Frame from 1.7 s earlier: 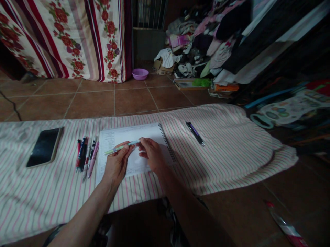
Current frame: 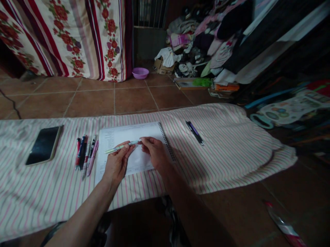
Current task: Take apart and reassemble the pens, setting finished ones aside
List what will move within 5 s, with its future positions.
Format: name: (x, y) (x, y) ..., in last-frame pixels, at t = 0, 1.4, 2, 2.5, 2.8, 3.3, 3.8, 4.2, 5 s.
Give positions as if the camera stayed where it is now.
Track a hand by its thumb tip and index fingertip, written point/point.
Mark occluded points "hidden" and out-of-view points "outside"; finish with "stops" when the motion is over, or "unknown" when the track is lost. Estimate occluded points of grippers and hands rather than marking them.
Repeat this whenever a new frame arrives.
right hand: (142, 138)/(141, 140) (145, 138)/(145, 141) (148, 139)/(148, 141) (152, 138)/(152, 140) (154, 138)/(154, 139) (157, 143)/(155, 142) (159, 143)/(156, 142) (152, 141)/(150, 144) (144, 147)/(141, 140)

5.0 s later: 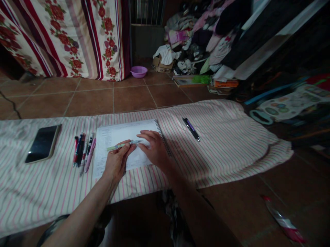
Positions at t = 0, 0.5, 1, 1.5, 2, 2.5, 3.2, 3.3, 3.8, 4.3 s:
light green and blue pen: (124, 145) (125, 145) (124, 147) (124, 151) stops
left hand: (130, 145)/(129, 142) (132, 145)/(130, 141) (126, 148)/(123, 145) (123, 155)/(124, 151) (121, 154)/(122, 151) (120, 154)/(122, 151) (120, 154)/(121, 152) (119, 154)/(121, 152) (119, 155)/(121, 152) (122, 156)/(123, 150)
right hand: (140, 143)/(137, 136) (135, 144)/(131, 142) (134, 145)/(133, 144) (131, 149)/(129, 149) (143, 146)/(139, 144) stops

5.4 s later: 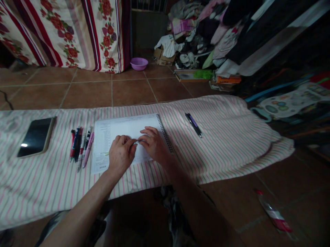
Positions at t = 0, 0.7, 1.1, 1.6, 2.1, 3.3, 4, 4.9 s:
left hand: (136, 144)/(137, 141) (137, 144)/(136, 142) (136, 144)/(135, 144) (134, 144)/(134, 143) (136, 144)/(136, 143) (132, 149)/(132, 142) (131, 149)/(131, 144) (129, 149)/(130, 144)
right hand: (140, 142)/(138, 141) (140, 141)/(137, 142) (140, 141)/(137, 142) (142, 139)/(140, 140) (143, 138)/(138, 137) (139, 143)/(137, 143) (154, 134)/(153, 133) (140, 143)/(138, 142)

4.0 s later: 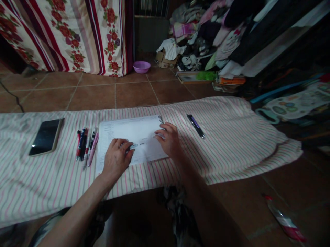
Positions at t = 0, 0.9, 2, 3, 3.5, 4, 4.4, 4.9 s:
light green and blue pen: (128, 148) (126, 148) (126, 148) (121, 149) (118, 149) (116, 150) (115, 151) (112, 150)
left hand: (133, 149)/(133, 144) (132, 149)/(132, 144) (130, 148)/(132, 146) (124, 150)/(126, 147) (121, 151)/(122, 148) (118, 151)/(119, 148) (116, 154)/(117, 149) (113, 154)/(119, 148)
right hand: (156, 135)/(155, 134) (142, 143)/(140, 142) (140, 144)/(138, 146) (145, 143)/(143, 143) stops

